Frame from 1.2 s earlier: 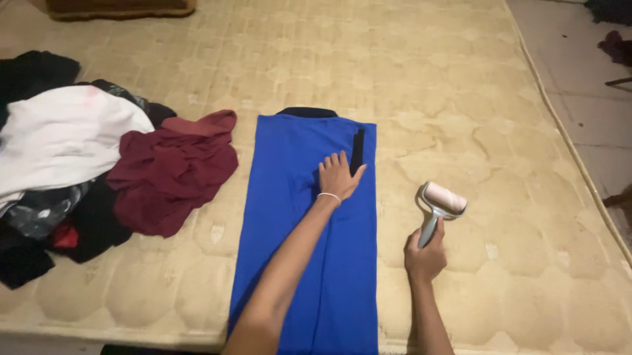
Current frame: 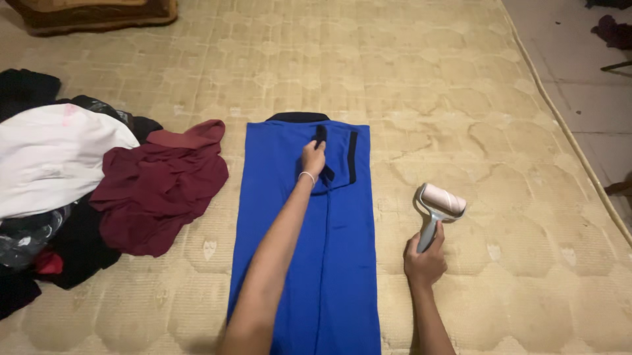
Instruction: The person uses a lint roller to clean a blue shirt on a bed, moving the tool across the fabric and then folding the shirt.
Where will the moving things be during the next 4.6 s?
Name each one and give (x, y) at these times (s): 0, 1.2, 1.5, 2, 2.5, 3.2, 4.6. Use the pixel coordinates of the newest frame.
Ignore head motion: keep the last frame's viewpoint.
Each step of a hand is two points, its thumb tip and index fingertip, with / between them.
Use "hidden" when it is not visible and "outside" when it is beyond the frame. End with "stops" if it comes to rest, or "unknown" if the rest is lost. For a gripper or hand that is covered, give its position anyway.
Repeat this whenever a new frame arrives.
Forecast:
lint roller with grey handle: (437, 209) (440, 206) (440, 204) (441, 198) (303, 190) (303, 138) (299, 174)
left hand: (324, 142)/(322, 144) (286, 177)/(279, 142) (311, 173)/(303, 153) (311, 207)/(302, 186) (309, 209)/(306, 190) (314, 211)/(308, 189) (309, 209)/(305, 190)
right hand: (417, 234)/(440, 221) (420, 231)/(443, 218) (420, 230)/(443, 217) (423, 224)/(445, 210) (306, 216)/(315, 189) (305, 153)/(310, 142) (303, 174)/(307, 165)

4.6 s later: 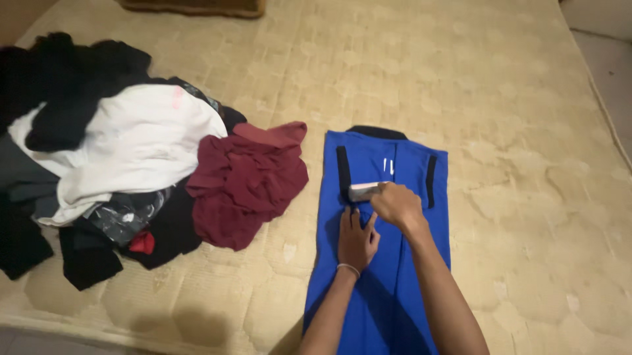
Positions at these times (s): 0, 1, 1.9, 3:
lint roller with grey handle: (371, 193) (376, 162) (426, 301) (516, 268)
blue polo shirt with black trim: (380, 239) (380, 239) (380, 239) (361, 243)
left hand: (374, 229)/(374, 210) (373, 230)/(373, 209) (368, 228)/(368, 209) (399, 188)/(397, 169)
right hand: (379, 195)/(380, 185) (375, 181)/(385, 164) (429, 339)/(445, 316) (490, 289)/(518, 282)

